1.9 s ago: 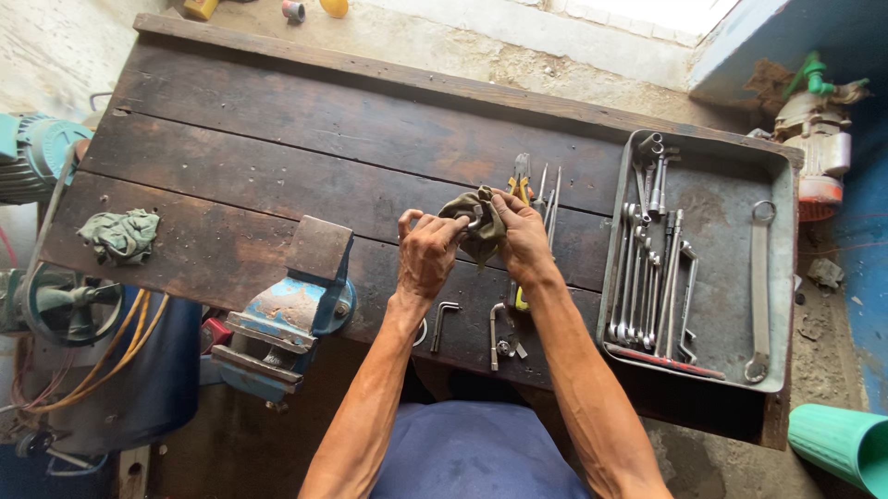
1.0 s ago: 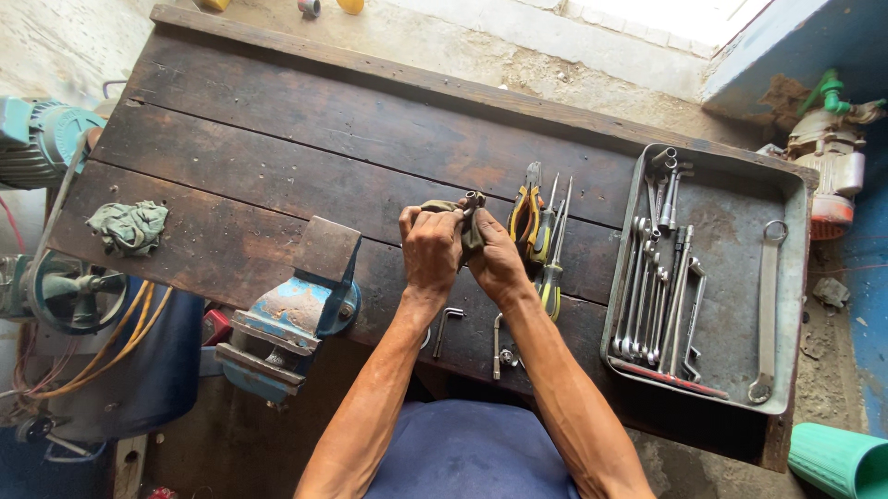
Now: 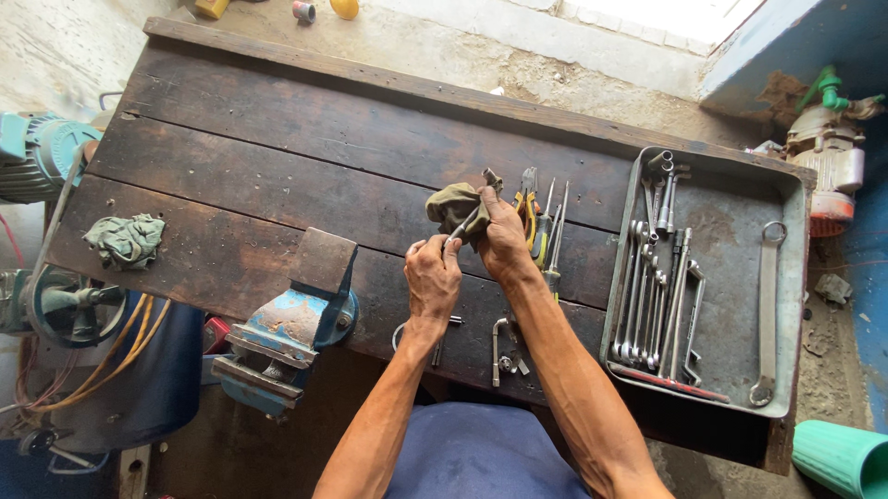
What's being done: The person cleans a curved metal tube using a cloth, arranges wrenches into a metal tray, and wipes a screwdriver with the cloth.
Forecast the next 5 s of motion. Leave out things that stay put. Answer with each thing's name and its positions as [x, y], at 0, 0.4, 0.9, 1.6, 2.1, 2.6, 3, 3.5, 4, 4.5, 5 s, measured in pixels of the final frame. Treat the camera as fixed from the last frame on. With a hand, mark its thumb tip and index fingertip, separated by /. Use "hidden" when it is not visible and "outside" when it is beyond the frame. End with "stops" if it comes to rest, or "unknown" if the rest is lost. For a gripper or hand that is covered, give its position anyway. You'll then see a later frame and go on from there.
olive green cloth: [458, 208] [445, 221] [454, 217] [456, 235] [447, 260] [442, 263] [445, 277] [449, 275] [442, 266] [446, 264] [465, 234]
L-shaped metal socket wrench: [463, 225] [482, 197] [471, 220] [469, 197] [442, 209] [429, 209] [436, 215] [437, 215] [427, 219] [429, 212] [448, 234]
left hand: [457, 236]/[452, 239] [460, 235]/[458, 240] [460, 246]/[456, 248] [459, 213]/[444, 209] [439, 199]/[450, 205] [436, 208]/[441, 202] [438, 205]/[441, 199] [439, 204]/[441, 197] [426, 202]/[425, 199] [441, 210]/[437, 206] [448, 232]/[445, 230]
right hand: [491, 187]/[471, 193] [474, 203]/[454, 213] [487, 195]/[461, 199] [459, 221]/[453, 225] [448, 240]/[440, 240] [449, 241]/[438, 228] [452, 242]/[452, 240] [453, 252]/[453, 243] [455, 248]/[457, 226] [455, 236]/[443, 245] [493, 222]/[475, 205]

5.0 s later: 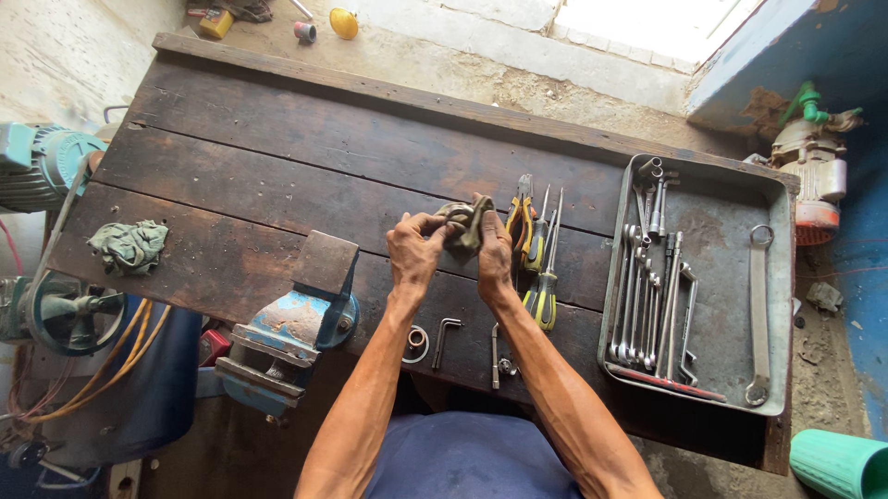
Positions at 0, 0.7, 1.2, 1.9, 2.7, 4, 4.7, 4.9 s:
olive green cloth: [465, 225] [463, 234] [440, 235] [443, 235] [433, 249] [447, 286] stops
L-shaped metal socket wrench: [448, 225] [444, 239] [453, 232] [460, 223] [413, 228] [418, 242] [473, 267] [504, 273]
left hand: [448, 223]/[445, 220] [443, 239]/[441, 250] [447, 244]/[441, 240] [434, 232]/[426, 234] [416, 221]/[423, 223] [423, 239]/[424, 228] [475, 262]/[478, 250] [506, 266]/[511, 257]
right hand: [492, 213]/[475, 197] [487, 203]/[473, 203] [465, 215]/[451, 219] [447, 230]/[439, 237] [428, 262]/[430, 255] [431, 268]/[431, 253] [479, 296]/[485, 280] [506, 299]/[512, 288]

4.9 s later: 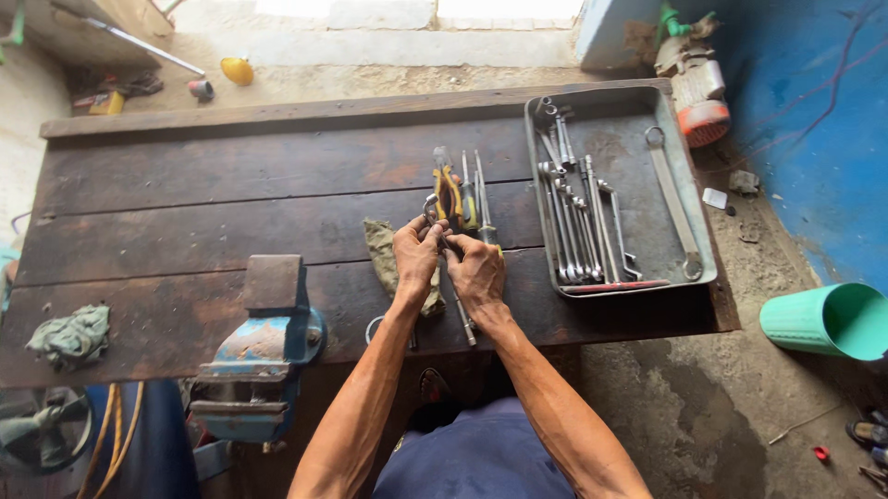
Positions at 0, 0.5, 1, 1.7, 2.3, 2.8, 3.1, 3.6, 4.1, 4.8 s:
L-shaped metal socket wrench: [436, 227] [517, 191] [587, 154] [579, 127] [572, 120] [572, 121] [576, 123] [576, 136] stops
left hand: [439, 224]/[442, 215] [517, 193]/[520, 189] [589, 184]/[588, 145] [576, 159]/[579, 125] [568, 147]/[575, 123] [567, 161]/[574, 124] [569, 149]/[570, 122] [557, 160]/[546, 130] [506, 198]/[487, 165] [458, 270]/[442, 236]
right hand: [444, 249]/[446, 237] [531, 208]/[531, 201] [594, 166]/[596, 164] [583, 136]/[583, 140] [577, 129]/[578, 132] [576, 128]/[576, 133] [579, 132]/[583, 127] [566, 152]/[569, 137] [513, 193]/[515, 171] [465, 262]/[465, 240]

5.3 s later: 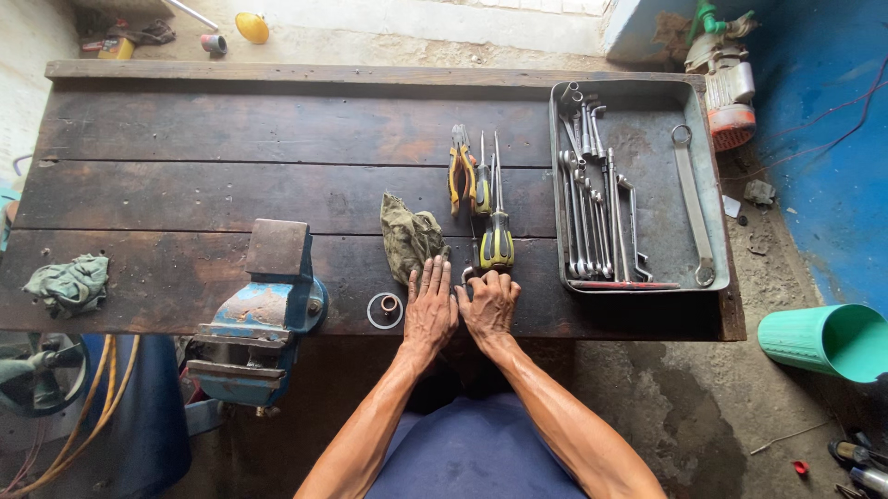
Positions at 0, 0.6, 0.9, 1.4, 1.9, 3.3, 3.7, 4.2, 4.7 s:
olive green cloth: [411, 237] [411, 237] [411, 237] [415, 238] [425, 221] [418, 240] [423, 222] [422, 225] [410, 250]
L-shaped metal socket wrench: [466, 281] [457, 274] [427, 244] [384, 233] [397, 229] [408, 242] [411, 238] [407, 242] [419, 215]
left hand: [451, 297]/[444, 263] [443, 292]/[438, 266] [429, 262]/[430, 258] [382, 249]/[387, 252] [390, 236]/[402, 253] [420, 235]/[415, 243] [412, 236]/[417, 246] [407, 243]/[413, 245] [410, 245]/[413, 246]
right hand: [457, 289]/[471, 284] [451, 276]/[460, 281] [425, 246]/[431, 244] [410, 272]/[398, 250] [423, 214]/[423, 187] [429, 219]/[418, 218] [435, 192]/[424, 197] [431, 193]/[418, 203] [410, 224]/[404, 233]

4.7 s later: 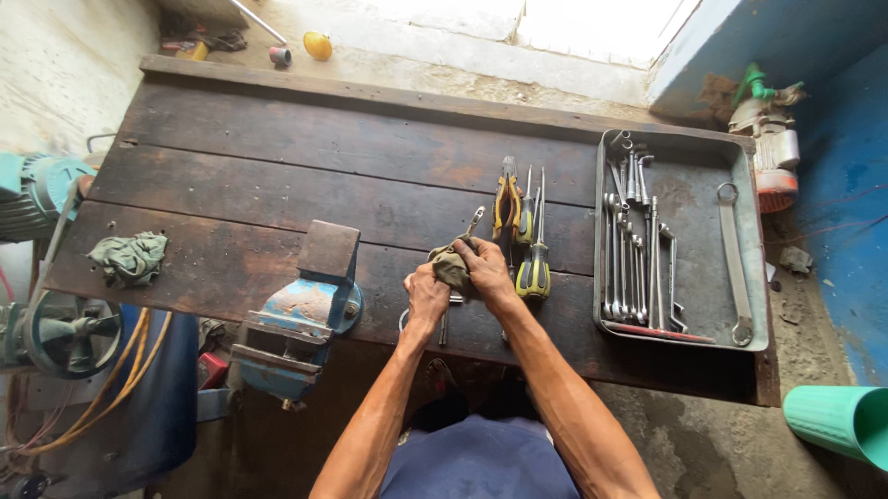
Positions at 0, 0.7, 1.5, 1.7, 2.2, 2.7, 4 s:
olive green cloth: [451, 266] [456, 284] [477, 250] [478, 240] [454, 255] [460, 221] [475, 228]
L-shaped metal socket wrench: [468, 234] [441, 228] [444, 218] [436, 209] [439, 201] [439, 204] [455, 208]
left hand: [454, 262]/[455, 264] [444, 224]/[454, 232] [437, 210]/[448, 210] [423, 198]/[434, 196] [438, 197]/[448, 195] [437, 202]/[448, 203] [455, 209]/[456, 207]
right hand: [455, 241]/[448, 249] [442, 257]/[438, 258] [494, 220]/[501, 221] [490, 217]/[493, 213] [463, 227]/[461, 216] [469, 203]/[470, 186] [467, 200]/[455, 197]

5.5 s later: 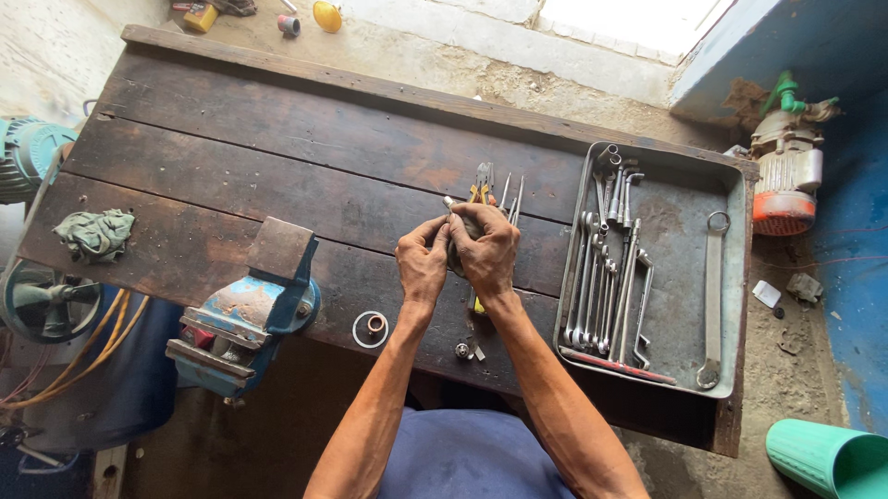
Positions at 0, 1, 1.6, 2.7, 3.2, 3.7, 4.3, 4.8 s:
olive green cloth: [465, 244] [461, 244] [454, 235] [452, 235] [446, 235] [447, 239] [460, 224] [481, 244]
left hand: [448, 224]/[449, 213] [448, 218]/[447, 207] [444, 219]/[444, 206] [442, 215]/[446, 204] [441, 214]/[445, 204] [441, 216]/[445, 207] [443, 218]/[453, 217] [457, 235]/[469, 233]
right hand: [454, 217]/[457, 207] [454, 213]/[455, 206] [448, 206]/[449, 198] [448, 204]/[448, 198] [445, 200]/[442, 195] [447, 209]/[443, 208] [457, 200]/[447, 189] [482, 197]/[469, 199]

